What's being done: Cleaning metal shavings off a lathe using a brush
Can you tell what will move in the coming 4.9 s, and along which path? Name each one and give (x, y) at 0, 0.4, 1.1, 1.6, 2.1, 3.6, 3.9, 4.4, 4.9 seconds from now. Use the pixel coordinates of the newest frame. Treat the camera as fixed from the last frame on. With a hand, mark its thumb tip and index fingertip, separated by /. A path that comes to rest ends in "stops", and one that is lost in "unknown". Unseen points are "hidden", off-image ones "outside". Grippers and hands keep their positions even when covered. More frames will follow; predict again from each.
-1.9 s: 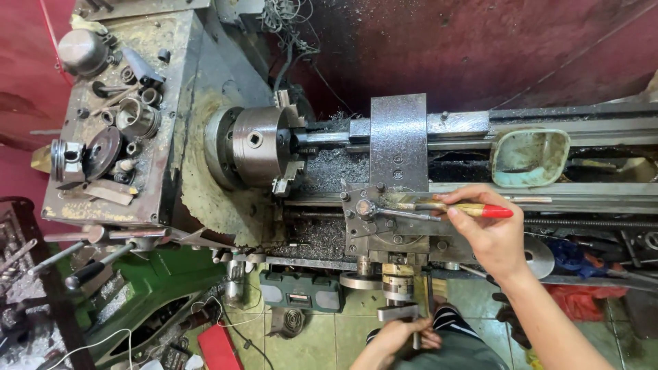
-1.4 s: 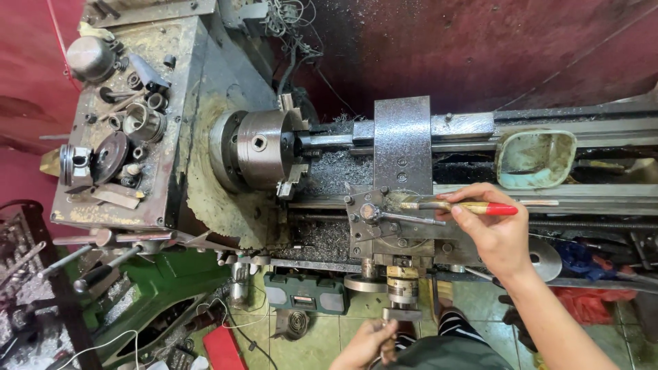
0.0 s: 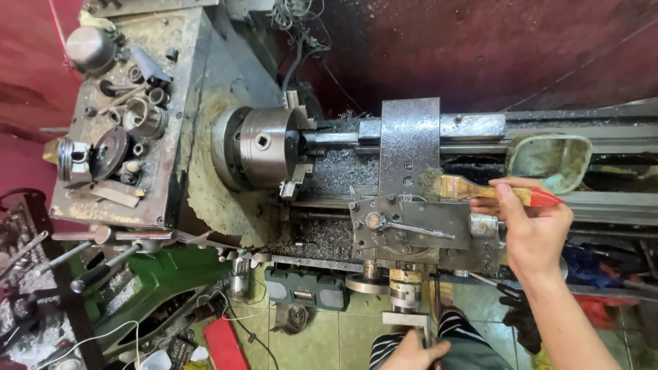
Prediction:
red-tipped paintbrush: (487, 191) (483, 195) (497, 184) (499, 169) (467, 165) (401, 162) (411, 148) (415, 149) (407, 169)
left hand: (451, 342)/(441, 341) (415, 323)/(414, 328) (419, 331)/(414, 328) (436, 356)/(420, 343) (342, 281)/(336, 276) (380, 243)/(385, 225) (382, 242)/(386, 224) (385, 245)/(385, 225) (387, 240)/(390, 222)
right hand: (499, 185)/(496, 188) (496, 189)/(493, 192) (505, 178)/(502, 178) (509, 162)/(506, 165) (469, 158)/(467, 158) (397, 153)/(397, 156) (408, 153)/(409, 149) (411, 146)/(408, 146) (398, 169)/(400, 175)

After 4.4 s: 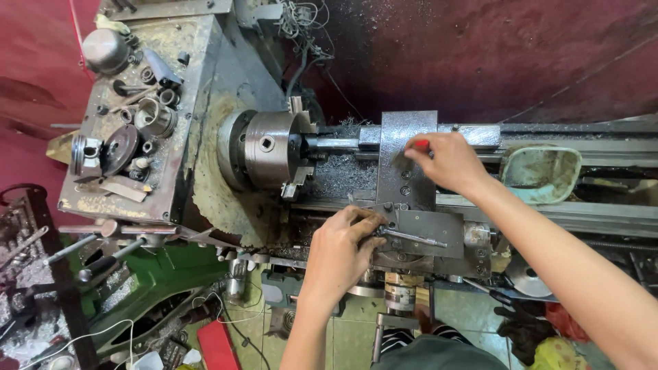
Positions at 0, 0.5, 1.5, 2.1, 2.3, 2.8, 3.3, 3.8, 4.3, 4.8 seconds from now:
red-tipped paintbrush: (413, 153) (405, 172) (414, 106) (418, 163) (426, 167) (572, 166) (550, 177) (468, 168) (432, 157) (447, 165)
right hand: (409, 150)/(407, 151) (397, 172)/(399, 177) (413, 112)/(411, 106) (412, 159)/(413, 160) (418, 163)/(418, 162) (569, 173)/(569, 162) (544, 185)/(545, 177) (468, 172)/(464, 163) (423, 160)/(424, 154) (445, 172)/(456, 172)

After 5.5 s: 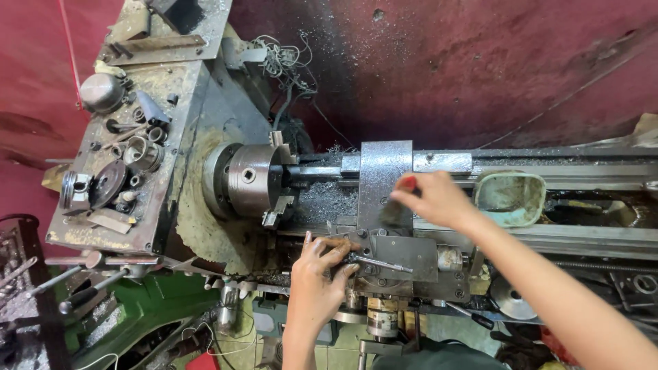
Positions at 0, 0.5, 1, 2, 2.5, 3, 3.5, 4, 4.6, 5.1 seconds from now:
red-tipped paintbrush: (401, 196) (395, 192) (409, 181) (379, 181) (360, 178) (362, 199) (410, 172) (435, 174) (421, 183) (424, 192)
right hand: (391, 194)/(394, 193) (389, 190)/(389, 187) (406, 176)/(408, 178) (378, 179)/(375, 180) (358, 176)/(357, 181) (355, 199)/(357, 204) (406, 165)/(407, 168) (430, 170)/(435, 172) (416, 175)/(415, 181) (420, 185)/(418, 190)

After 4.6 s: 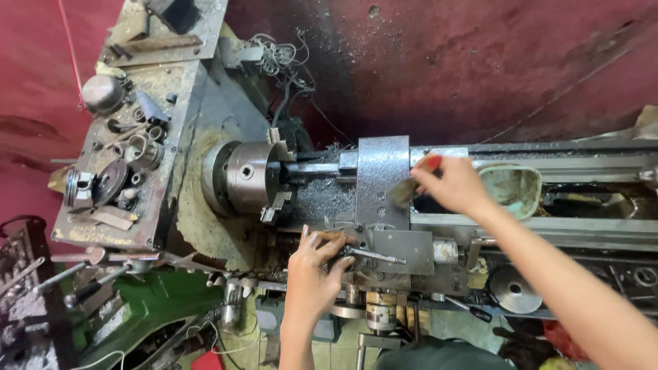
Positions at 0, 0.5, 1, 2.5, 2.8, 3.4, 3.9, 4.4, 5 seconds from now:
red-tipped paintbrush: (416, 178) (419, 187) (407, 196) (418, 203) (414, 207) (435, 181) (435, 202) (433, 203) (429, 199)
right hand: (412, 171)/(411, 176) (416, 180)/(414, 185) (401, 191)/(401, 191) (416, 199)/(418, 197) (411, 204)/(411, 200) (434, 183)/(434, 179) (429, 196)/(430, 205) (429, 198)/(430, 208) (429, 191)/(424, 200)

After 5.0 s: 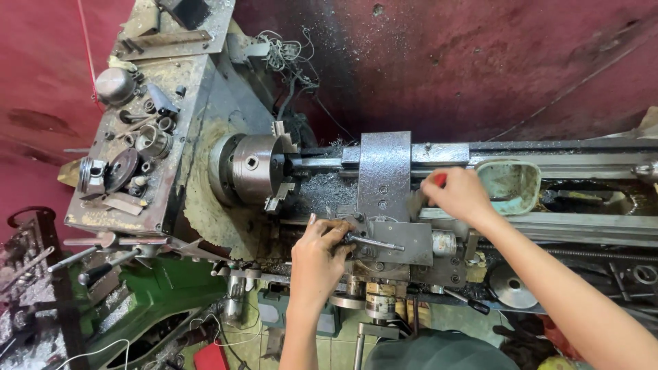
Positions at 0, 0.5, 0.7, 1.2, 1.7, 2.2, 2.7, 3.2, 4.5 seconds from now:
red-tipped paintbrush: (428, 191) (386, 205) (425, 197) (415, 198) (404, 199) (402, 198) (418, 189) (423, 185) (402, 186)
right hand: (428, 183)/(422, 192) (380, 206)/(377, 206) (419, 194)/(423, 197) (406, 195)/(409, 197) (398, 195)/(400, 198) (397, 196)/(395, 196) (411, 185)/(411, 184) (419, 180)/(422, 184) (397, 191)/(397, 185)

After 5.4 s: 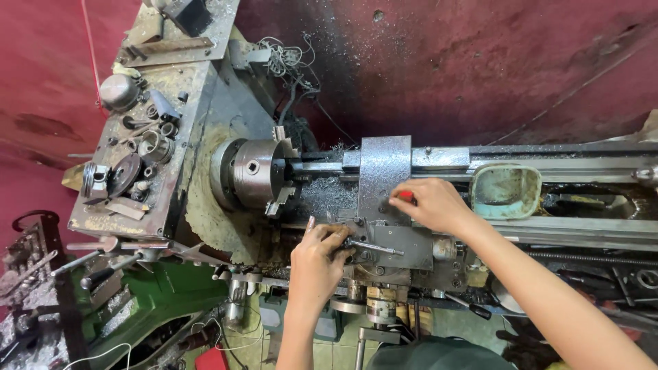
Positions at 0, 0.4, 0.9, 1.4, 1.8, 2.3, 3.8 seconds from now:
red-tipped paintbrush: (398, 199) (390, 209) (372, 188) (384, 190) (413, 196) (404, 202) (401, 223)
right hand: (390, 201)/(390, 198) (383, 215)/(385, 214) (366, 194)/(367, 189) (376, 188)/(382, 190) (405, 188)/(424, 208) (396, 196)/(401, 200) (405, 219)/(399, 219)

